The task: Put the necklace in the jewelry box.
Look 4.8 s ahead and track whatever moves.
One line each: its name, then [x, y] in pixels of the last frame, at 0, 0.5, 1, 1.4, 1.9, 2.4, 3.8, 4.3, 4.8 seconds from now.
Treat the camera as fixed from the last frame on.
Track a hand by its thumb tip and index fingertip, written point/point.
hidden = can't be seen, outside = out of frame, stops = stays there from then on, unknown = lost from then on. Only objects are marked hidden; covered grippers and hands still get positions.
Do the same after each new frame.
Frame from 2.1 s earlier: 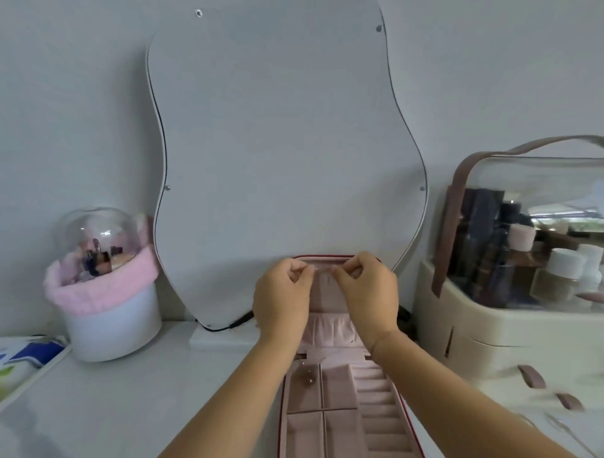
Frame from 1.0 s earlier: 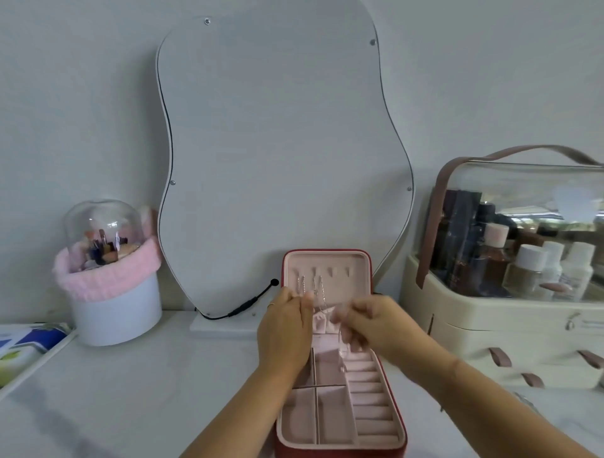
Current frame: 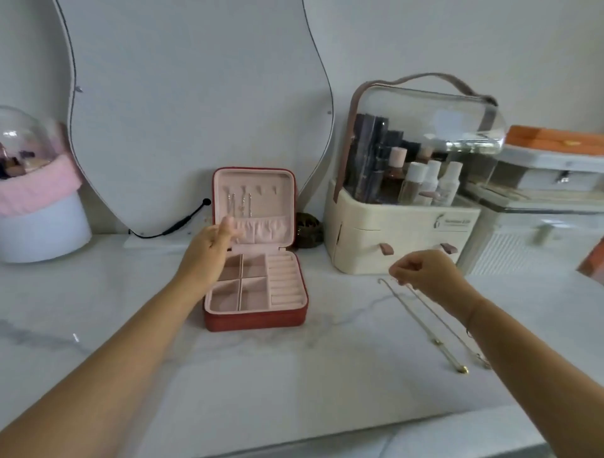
gold necklace with gold pendant: [422, 323] [414, 313] [402, 316] [374, 293] [316, 262] [274, 230] [271, 247] [276, 241] [268, 210]
left hand: [230, 214]/[248, 231] [240, 252]/[258, 274] [314, 270]/[328, 287] [373, 259]/[391, 272] [341, 227]/[350, 239] [276, 167]/[287, 178] [265, 201]/[267, 208] [250, 203]/[250, 228] [246, 198]/[249, 229]
right hand: [391, 271]/[394, 279] [401, 292]/[416, 303] [390, 283]/[385, 285] [384, 262]/[376, 255] [342, 210]/[334, 204] [288, 176]/[278, 171] [258, 220]/[257, 241] [272, 223]/[265, 236] [275, 193]/[267, 195]

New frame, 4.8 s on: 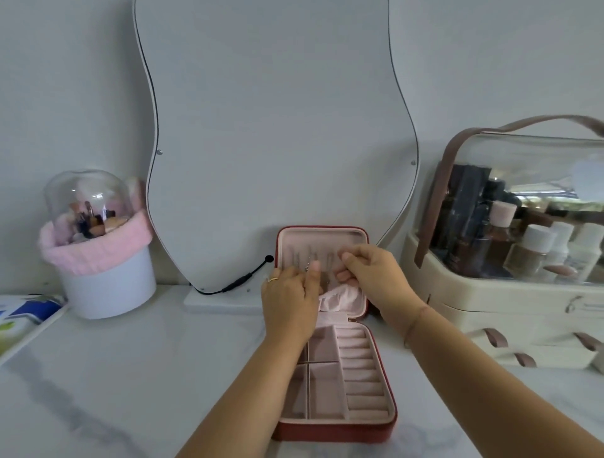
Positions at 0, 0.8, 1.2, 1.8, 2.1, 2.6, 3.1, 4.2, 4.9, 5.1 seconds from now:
silver necklace with looped pendant: hidden outside outside outside outside outside outside [452, 307] [363, 273] [347, 277]
left hand: [315, 262]/[314, 292] [382, 340]/[385, 371] [382, 341]/[385, 376] [382, 342]/[387, 376] [375, 336]/[380, 368] [388, 342]/[391, 367] [557, 403]/[601, 451] [402, 199]/[431, 219] [356, 214]/[356, 221] [341, 228]/[342, 235]
right hand: [346, 254]/[337, 257] [537, 402]/[551, 417] [556, 400]/[565, 418] [562, 419]/[574, 433] [566, 434]/[573, 437] [573, 424]/[574, 442] [583, 401]/[591, 432] [424, 202]/[396, 219] [370, 208]/[367, 221] [361, 231]/[366, 240]

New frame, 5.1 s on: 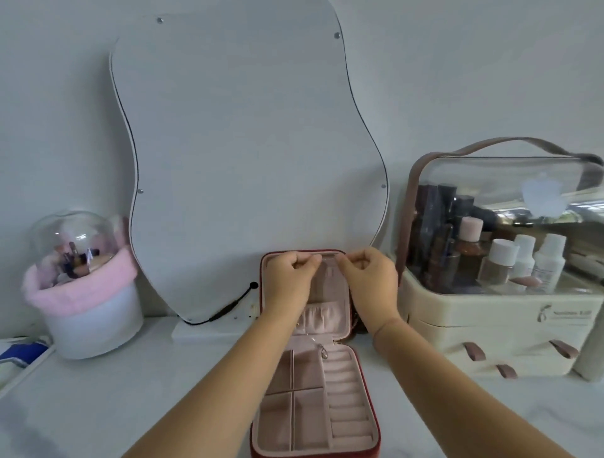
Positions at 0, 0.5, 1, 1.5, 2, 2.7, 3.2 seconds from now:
silver necklace with looped pendant: [325, 302] [325, 309] [329, 313] [335, 324] [329, 318] [330, 332] [333, 278]
left hand: [319, 252]/[320, 259] [317, 270]/[312, 281] [334, 313]/[326, 317] [314, 307]/[315, 300] [306, 301]/[305, 312] [298, 299]/[310, 315] [299, 297]/[312, 325]
right hand: [338, 253]/[344, 262] [341, 269]/[346, 279] [332, 308]/[325, 324] [336, 324]/[344, 344] [317, 328]/[324, 342] [329, 322]/[323, 342] [338, 254]/[327, 259]

